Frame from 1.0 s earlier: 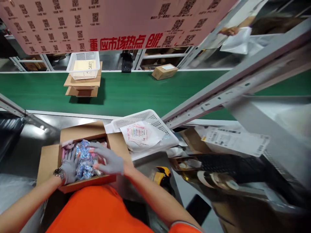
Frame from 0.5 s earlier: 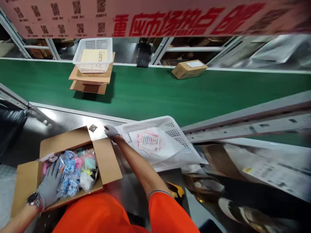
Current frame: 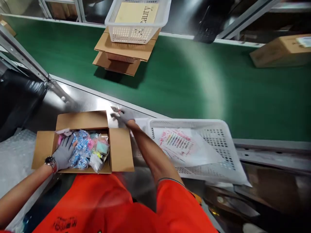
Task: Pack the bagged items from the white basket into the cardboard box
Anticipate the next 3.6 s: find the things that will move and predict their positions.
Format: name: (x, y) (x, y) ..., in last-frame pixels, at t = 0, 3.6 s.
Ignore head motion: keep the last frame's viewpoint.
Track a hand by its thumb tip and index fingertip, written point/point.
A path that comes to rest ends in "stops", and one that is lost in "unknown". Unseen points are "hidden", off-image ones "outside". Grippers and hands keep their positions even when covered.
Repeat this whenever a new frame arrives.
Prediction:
open cardboard box: (84, 148) (74, 145)
pink and white printed flat packet: (181, 145) (196, 140)
left hand: (71, 159)/(75, 142) (104, 150)/(101, 142)

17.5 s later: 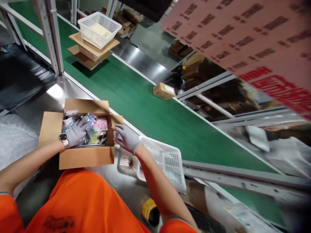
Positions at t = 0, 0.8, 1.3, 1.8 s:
left hand: (82, 133)/(82, 136) (74, 135)/(81, 136) (76, 135)/(81, 136) (83, 144)/(83, 138)
right hand: (113, 139)/(109, 131) (132, 121)/(132, 118) unknown

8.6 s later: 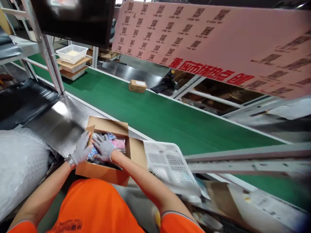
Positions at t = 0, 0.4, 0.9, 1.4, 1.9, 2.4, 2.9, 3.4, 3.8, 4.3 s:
open cardboard box: (108, 152) (108, 152) (105, 152) (108, 153) (107, 153) (105, 149) (107, 145) (104, 155) (106, 155) (99, 161)
small black bagged item: (153, 174) (153, 174) (153, 162) (154, 151) (119, 154) hidden hidden hidden hidden hidden
left hand: (92, 145)/(90, 133) (96, 149)/(94, 139) (91, 148)/(94, 141) (78, 160)/(88, 150) (74, 165)/(83, 154) (81, 162)/(87, 153) unknown
right hand: (93, 157)/(90, 141) (101, 152)/(102, 137) unknown

